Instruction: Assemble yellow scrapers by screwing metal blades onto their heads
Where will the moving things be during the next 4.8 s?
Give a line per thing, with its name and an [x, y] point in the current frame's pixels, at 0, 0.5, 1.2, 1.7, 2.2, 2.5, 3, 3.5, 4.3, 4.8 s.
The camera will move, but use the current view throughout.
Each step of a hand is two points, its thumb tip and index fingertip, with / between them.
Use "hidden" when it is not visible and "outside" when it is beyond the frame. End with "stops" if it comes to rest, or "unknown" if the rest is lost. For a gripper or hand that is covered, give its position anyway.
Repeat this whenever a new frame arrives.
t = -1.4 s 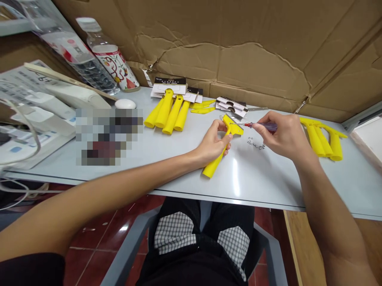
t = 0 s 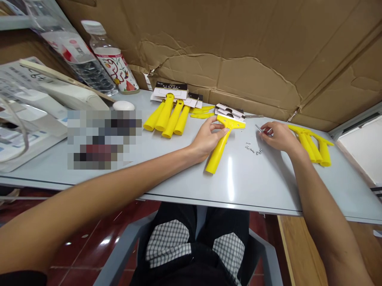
yellow scraper: [221, 145] [232, 142] [236, 137] [256, 124] [262, 123] [261, 123] [269, 119] [277, 117] [263, 124] [258, 128]
small screwdriver: [266, 133] hidden hidden hidden [262, 149] stops
black and white packaging card: [230, 111] [230, 111] [230, 111] [230, 111] [235, 110] [231, 101] [230, 126] [234, 134] [240, 145] [238, 148]
left hand: [228, 130]/[225, 120] [231, 128]/[221, 114] [224, 109]/[221, 103] [216, 106]/[222, 99] [225, 107]/[223, 98] [221, 107]/[219, 110] [220, 131]/[218, 135] [223, 143]/[222, 145] [235, 147]/[224, 137] [238, 152]/[232, 137]
right hand: [260, 134]/[261, 131] [249, 129]/[248, 134] [228, 142]/[231, 139] [252, 127]/[251, 121] [256, 126]/[260, 120] [253, 127]/[258, 120] [261, 119]/[271, 116] [271, 111]/[280, 117] [242, 128]/[252, 127] [242, 132]/[253, 129]

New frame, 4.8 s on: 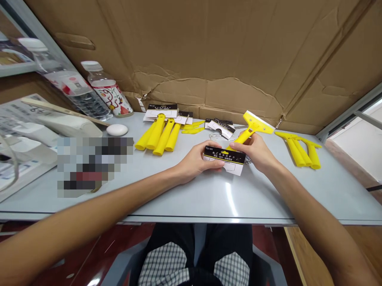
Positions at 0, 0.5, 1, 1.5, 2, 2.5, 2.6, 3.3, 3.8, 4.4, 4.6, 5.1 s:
yellow scraper: [242, 138] [237, 142] [233, 146] [215, 169] [209, 172] [220, 165] [222, 166] [220, 169] stops
black and white packaging card: [224, 159] [225, 161] [224, 160] [220, 151] [214, 144] [212, 137] [212, 140] [217, 145] stops
left hand: [226, 163]/[220, 148] [226, 166]/[221, 156] [227, 164]/[220, 146] [225, 154]/[214, 129] [219, 146]/[211, 139] [215, 139]/[207, 133] [215, 140]/[207, 132] [216, 143]/[213, 145] [215, 149]/[216, 146] [202, 175]/[204, 159] stops
right hand: [227, 143]/[239, 139] [231, 137]/[230, 144] [243, 128]/[252, 124] [235, 132]/[231, 137] [224, 150]/[226, 136] [217, 157]/[219, 142] [216, 161]/[219, 142] [220, 162]/[216, 157] [219, 161]/[216, 156] [226, 178]/[228, 161] stops

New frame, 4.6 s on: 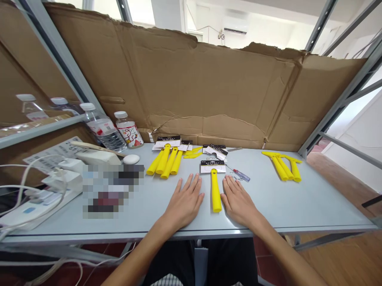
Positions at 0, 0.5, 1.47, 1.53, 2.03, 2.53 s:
yellow scraper: [215, 188] [215, 188] [216, 194] [217, 194] [187, 173] [173, 165]
black and white packaging card: [213, 167] [213, 167] [214, 166] [214, 166] [194, 149] [180, 143]
left hand: [203, 193]/[204, 180] [202, 194]/[203, 180] [222, 180]/[216, 170] [220, 180]/[217, 171] [192, 159]/[196, 157] [181, 149]/[181, 147]

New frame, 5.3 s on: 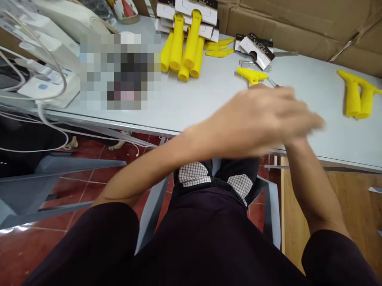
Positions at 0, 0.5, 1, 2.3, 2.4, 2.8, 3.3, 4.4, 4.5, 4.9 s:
metal scraper blade: hidden hidden hidden hidden hidden [280, 54] [262, 71] [267, 61] [267, 59] [260, 58]
left hand: [260, 98]/[271, 104] [244, 38]/[251, 44] [233, 46]/[242, 49] [218, 43]/[222, 38] [226, 50]/[228, 43] [244, 85]/[246, 72] [242, 83]/[240, 79] [247, 72]/[247, 68] [247, 73]/[249, 70] [248, 72]/[251, 69]

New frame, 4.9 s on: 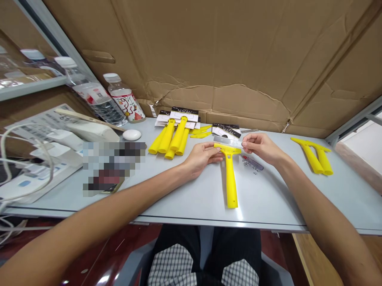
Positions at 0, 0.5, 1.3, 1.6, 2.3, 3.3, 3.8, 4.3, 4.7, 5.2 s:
metal scraper blade: [228, 141] [227, 143] [226, 144] [227, 147] [227, 148] [229, 147] [227, 148] [227, 147] [229, 148] hidden
yellow plastic clamp plate: [201, 136] [201, 136] [201, 136] [201, 136] [201, 136] [206, 135] [209, 145] [216, 143] [225, 141] [228, 149]
left hand: [222, 149]/[224, 147] [221, 147]/[223, 146] [220, 144]/[222, 145] [218, 146]/[219, 148] [217, 150]/[213, 140] [201, 137]/[208, 134] [206, 146]/[210, 145] unknown
right hand: [241, 144]/[243, 146] [241, 144]/[242, 146] [236, 147]/[239, 145] [235, 149]/[236, 146] [234, 150]/[234, 145] [240, 149]/[238, 142] [237, 150]/[237, 141] [237, 149]/[238, 141] [235, 149]/[240, 143] [236, 149]/[236, 146]

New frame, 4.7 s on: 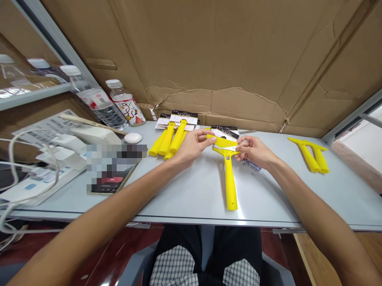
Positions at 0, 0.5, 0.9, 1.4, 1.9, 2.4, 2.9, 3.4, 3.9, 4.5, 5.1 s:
small screwdriver: [251, 164] [251, 164] [251, 164] [251, 164] [251, 164] [252, 159] [260, 153] hidden hidden hidden [261, 154]
yellow scraper: [229, 178] [230, 178] [230, 179] [231, 178] [229, 176] [225, 171] [226, 172] [227, 171] [225, 173] [226, 177] [226, 178]
metal scraper blade: [227, 149] hidden hidden hidden hidden hidden [221, 144] [222, 142] [224, 142] [222, 143] [220, 143]
yellow plastic clamp plate: [223, 142] [226, 150] [227, 152] [226, 151] [223, 149] [220, 146] [222, 147] [223, 146] [224, 147] [224, 150] [222, 151]
small screw: hidden hidden hidden hidden hidden hidden hidden hidden [244, 157] [229, 147] [223, 147]
left hand: [220, 139]/[216, 136] [223, 148]/[217, 143] [221, 150]/[215, 142] [221, 149]/[226, 151] [221, 150]/[225, 150] [218, 147]/[221, 147] [219, 149]/[223, 149] [221, 151]/[224, 149] [224, 154]/[226, 152] [231, 158]/[229, 156] [231, 160]/[229, 157]
right hand: [234, 150]/[238, 144] [234, 150]/[234, 147] [234, 145]/[232, 146] [233, 148]/[234, 143] [234, 145]/[235, 143] [251, 159]/[248, 155] [258, 153]/[257, 149] [248, 158]/[244, 159] [249, 159]/[246, 161] [231, 147]/[229, 149] [225, 147]/[222, 150]

